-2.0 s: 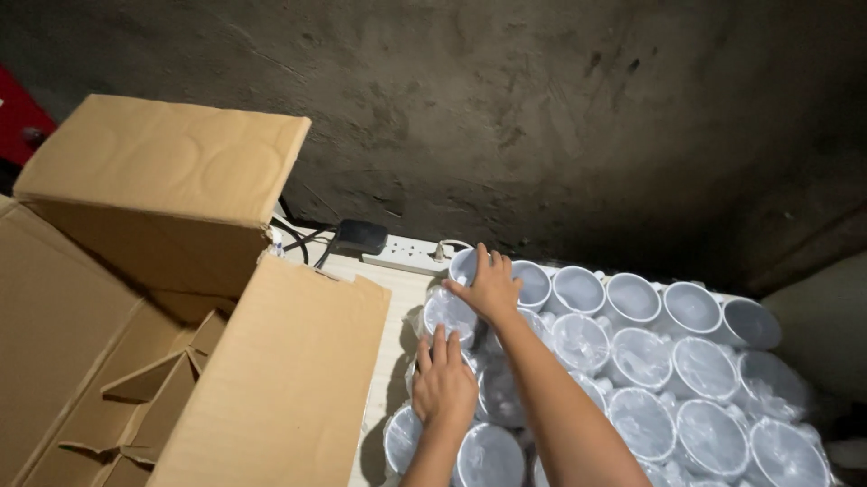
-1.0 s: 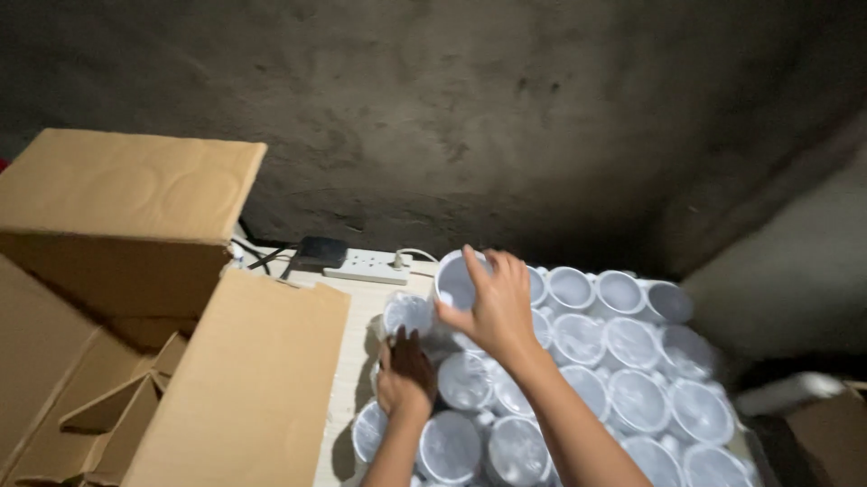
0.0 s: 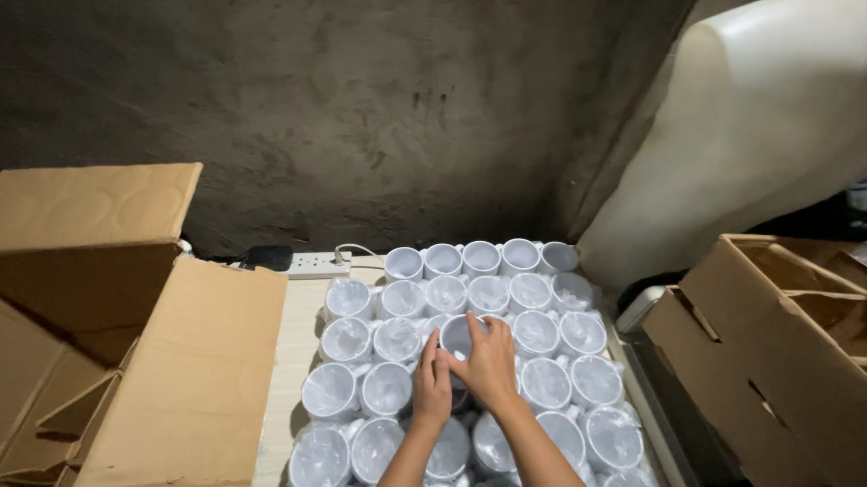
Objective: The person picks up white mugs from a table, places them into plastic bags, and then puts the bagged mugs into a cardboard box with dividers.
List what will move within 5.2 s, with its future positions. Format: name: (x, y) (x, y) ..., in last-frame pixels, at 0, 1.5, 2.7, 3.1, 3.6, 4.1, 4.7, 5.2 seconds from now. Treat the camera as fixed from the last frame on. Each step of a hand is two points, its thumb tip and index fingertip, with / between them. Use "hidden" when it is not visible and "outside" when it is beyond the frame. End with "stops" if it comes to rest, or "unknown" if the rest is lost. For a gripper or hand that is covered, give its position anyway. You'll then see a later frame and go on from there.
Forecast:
white mug: (461, 346) (480, 351) (470, 351) stops
clear plastic bag: hidden hidden outside outside (536, 380) (456, 402) (437, 414) (444, 432)
left hand: (439, 352)/(438, 332) (492, 337)/(479, 306) outside (755, 365)/(785, 357) (494, 369)/(512, 365) (377, 393)/(386, 389) (399, 420)/(394, 405) (390, 432)/(393, 416)
right hand: (442, 353)/(471, 312) outside outside (828, 392)/(827, 373) (573, 403)/(584, 361) (518, 388)/(511, 385) (483, 407)/(477, 402) (462, 339)/(501, 288)

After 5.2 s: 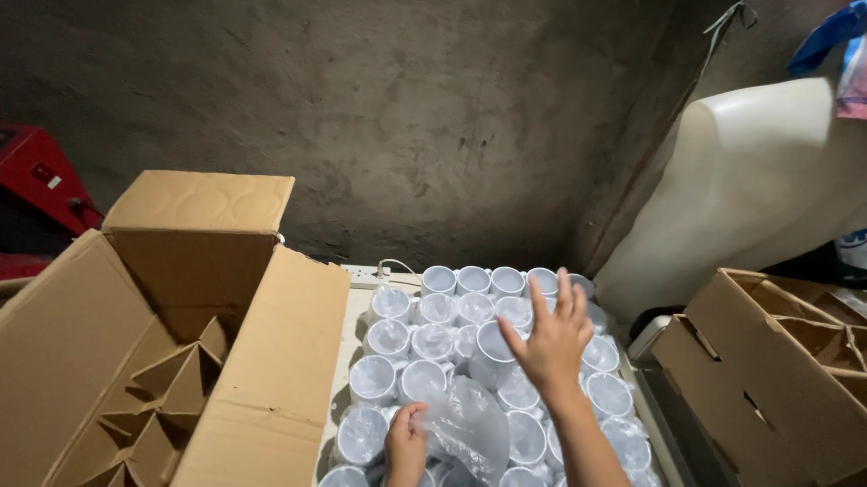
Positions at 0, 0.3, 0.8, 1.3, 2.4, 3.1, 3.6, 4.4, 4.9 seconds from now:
white mug: (496, 352) (496, 352) (496, 352) (496, 352) (496, 352) (496, 352) (496, 352) (502, 350) (512, 374)
clear plastic bag: (467, 425) (469, 422) (460, 412) (518, 344) (495, 335) (504, 353) (473, 368) (451, 388) (506, 418)
left hand: (420, 420)/(423, 407) (423, 426)/(426, 406) (436, 407)/(442, 392) (501, 371)/(500, 353) (456, 310)/(460, 301) (473, 343)/(481, 325) (440, 360)/(432, 336) (421, 376)/(410, 356) (468, 352)/(481, 339)
right hand: (499, 322)/(533, 282) (491, 335)/(517, 297) (463, 431)/(479, 391) (545, 326)/(540, 317) (512, 332)/(539, 297) (539, 342)/(528, 320) (512, 326)/(513, 313) (489, 375)/(500, 321) (553, 378)/(535, 341)

